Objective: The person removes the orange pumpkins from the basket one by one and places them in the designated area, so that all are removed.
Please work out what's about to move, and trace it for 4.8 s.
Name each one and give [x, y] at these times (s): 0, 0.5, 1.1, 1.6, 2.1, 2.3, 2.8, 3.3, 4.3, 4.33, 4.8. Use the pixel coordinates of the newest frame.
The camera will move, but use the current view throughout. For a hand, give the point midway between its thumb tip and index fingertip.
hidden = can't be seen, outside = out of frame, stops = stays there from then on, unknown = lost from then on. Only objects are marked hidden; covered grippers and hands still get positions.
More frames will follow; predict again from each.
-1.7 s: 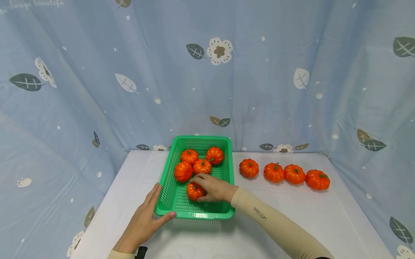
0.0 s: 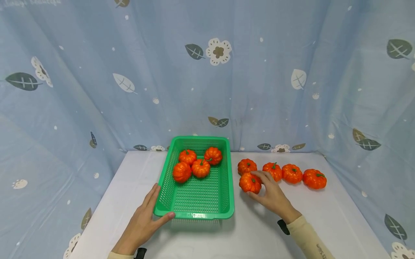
right hand: [249, 185] [248, 189] [247, 189] [245, 179] [231, 165] [224, 154] [202, 144] [193, 161] [195, 174] stops

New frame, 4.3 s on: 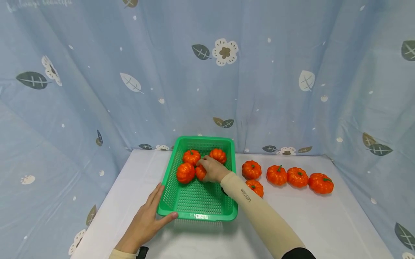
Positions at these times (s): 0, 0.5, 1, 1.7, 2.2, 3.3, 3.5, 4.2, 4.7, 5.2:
small orange pumpkin: [202, 172] [202, 172] [203, 169] [229, 174] [260, 188] [278, 195] stops
right hand: [198, 174] [196, 173] [198, 169] [223, 174] [257, 187] [275, 195] [275, 194] [245, 175] [197, 165] [183, 160]

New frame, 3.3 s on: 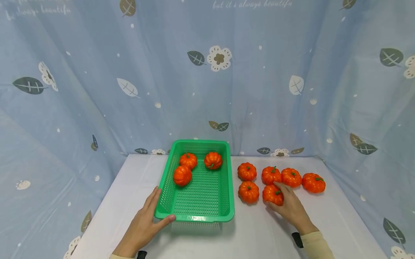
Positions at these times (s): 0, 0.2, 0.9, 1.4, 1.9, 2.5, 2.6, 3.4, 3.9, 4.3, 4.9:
small orange pumpkin: [183, 176] [183, 176] [183, 176] [183, 176] [183, 176] [182, 175] [182, 176] [185, 184] [189, 174] [203, 171] [245, 182]
right hand: [271, 195] [270, 194] [241, 176] [194, 168] [179, 163] [180, 171] [181, 172] [182, 183] [185, 176] [199, 172] [242, 182]

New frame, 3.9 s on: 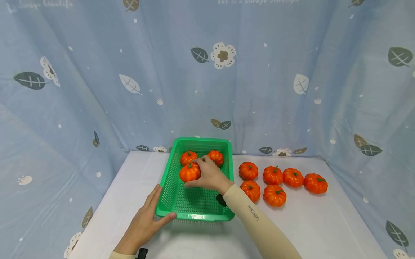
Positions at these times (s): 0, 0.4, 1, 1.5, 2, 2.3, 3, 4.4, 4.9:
small orange pumpkin: [191, 173] [205, 169] [247, 182] [293, 187] [303, 195] [302, 195] [298, 199] stops
right hand: [186, 174] [201, 170] [244, 181] [292, 189] [304, 197] [303, 197] [300, 201] [232, 170] [209, 159]

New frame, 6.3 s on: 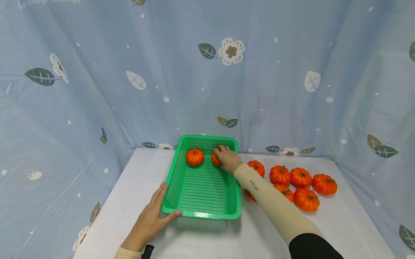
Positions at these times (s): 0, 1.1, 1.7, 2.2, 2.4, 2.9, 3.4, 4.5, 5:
small orange pumpkin: [218, 158] [220, 150] [232, 153] [251, 168] [259, 172] [294, 181] [334, 193] [335, 208] [336, 209]
right hand: [215, 159] [217, 150] [229, 154] [248, 167] [258, 173] [292, 180] [335, 191] [339, 205] [344, 194]

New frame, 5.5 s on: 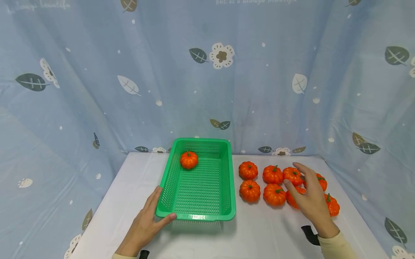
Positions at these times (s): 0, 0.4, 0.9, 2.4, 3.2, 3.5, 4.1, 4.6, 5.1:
small orange pumpkin: [189, 160] [189, 160] [189, 160] [188, 160] [188, 163] [188, 160] [196, 150] [229, 166] [252, 195]
right hand: [290, 173] [247, 161] [210, 143] [187, 159] [186, 162] [186, 159] [193, 150] [229, 167] [252, 197]

